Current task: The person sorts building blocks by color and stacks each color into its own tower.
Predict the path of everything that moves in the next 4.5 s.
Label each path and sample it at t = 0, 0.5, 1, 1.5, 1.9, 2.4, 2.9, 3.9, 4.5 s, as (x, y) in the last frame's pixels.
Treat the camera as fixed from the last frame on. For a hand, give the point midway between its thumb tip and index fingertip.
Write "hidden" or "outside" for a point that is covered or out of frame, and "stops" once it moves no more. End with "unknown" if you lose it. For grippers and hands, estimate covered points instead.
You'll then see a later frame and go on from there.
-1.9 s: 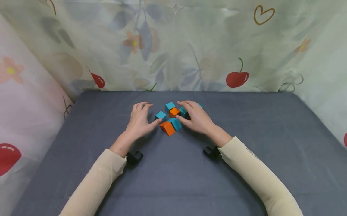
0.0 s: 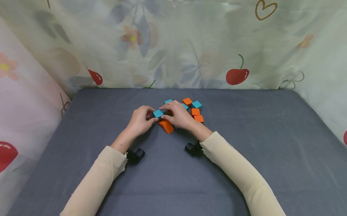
blue cube block: (158, 115) (153, 115) (146, 120) (141, 126) (138, 129) stops
left hand: (157, 115) (152, 116) (146, 120) (140, 125) (138, 129) stops
right hand: (161, 112) (157, 114) (151, 119) (145, 125) (142, 128) (141, 130) (145, 126) (163, 105) (165, 103)

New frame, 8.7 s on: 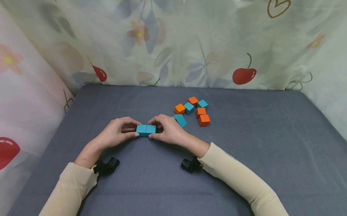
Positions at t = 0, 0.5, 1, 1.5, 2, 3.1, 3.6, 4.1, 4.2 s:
blue cube block: (189, 108) (189, 108) (189, 108) (189, 108) (189, 108) (188, 110) (185, 108) (180, 109) (179, 109)
right hand: (150, 129) (163, 118) (174, 114) (182, 109) (186, 108) (187, 110) (184, 108) (179, 109) (178, 109)

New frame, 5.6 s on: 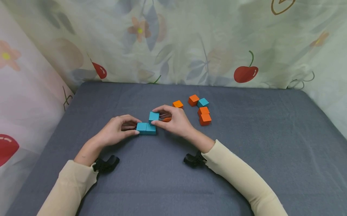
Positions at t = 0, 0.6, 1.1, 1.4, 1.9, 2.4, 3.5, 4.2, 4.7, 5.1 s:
blue cube block: (154, 118) (146, 122) (141, 123) stops
right hand: (154, 117) (146, 122) (142, 122) (141, 122) (152, 119) (164, 114) (183, 104) (194, 99) (199, 99) (201, 99)

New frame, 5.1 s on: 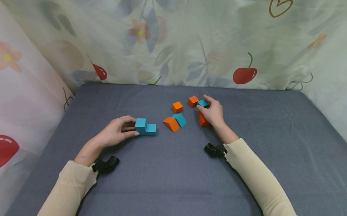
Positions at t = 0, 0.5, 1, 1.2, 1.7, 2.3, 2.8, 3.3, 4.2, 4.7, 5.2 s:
blue cube block: (203, 104) (202, 105) (200, 105) (200, 104) (200, 102) (192, 105) (179, 111) (166, 119) (155, 124) (151, 124) (151, 124)
right hand: (200, 100) (200, 102) (199, 103) (199, 102) (198, 101) (190, 103) (177, 110) (164, 117) (154, 121) (150, 121) (149, 121)

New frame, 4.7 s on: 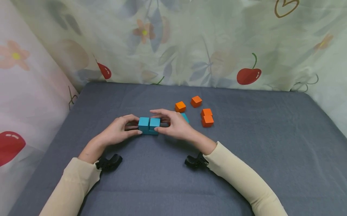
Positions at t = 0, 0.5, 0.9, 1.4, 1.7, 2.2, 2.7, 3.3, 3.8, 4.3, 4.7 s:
blue triangular block: (185, 118) (185, 118) (185, 118) (185, 118) (185, 118) (185, 118) (183, 118) (182, 118) (180, 114) (175, 112) (168, 112)
right hand: (154, 120) (153, 121) (153, 121) (167, 117) (173, 116) (178, 115) (180, 116) (181, 116) (181, 113) (177, 111) (169, 111)

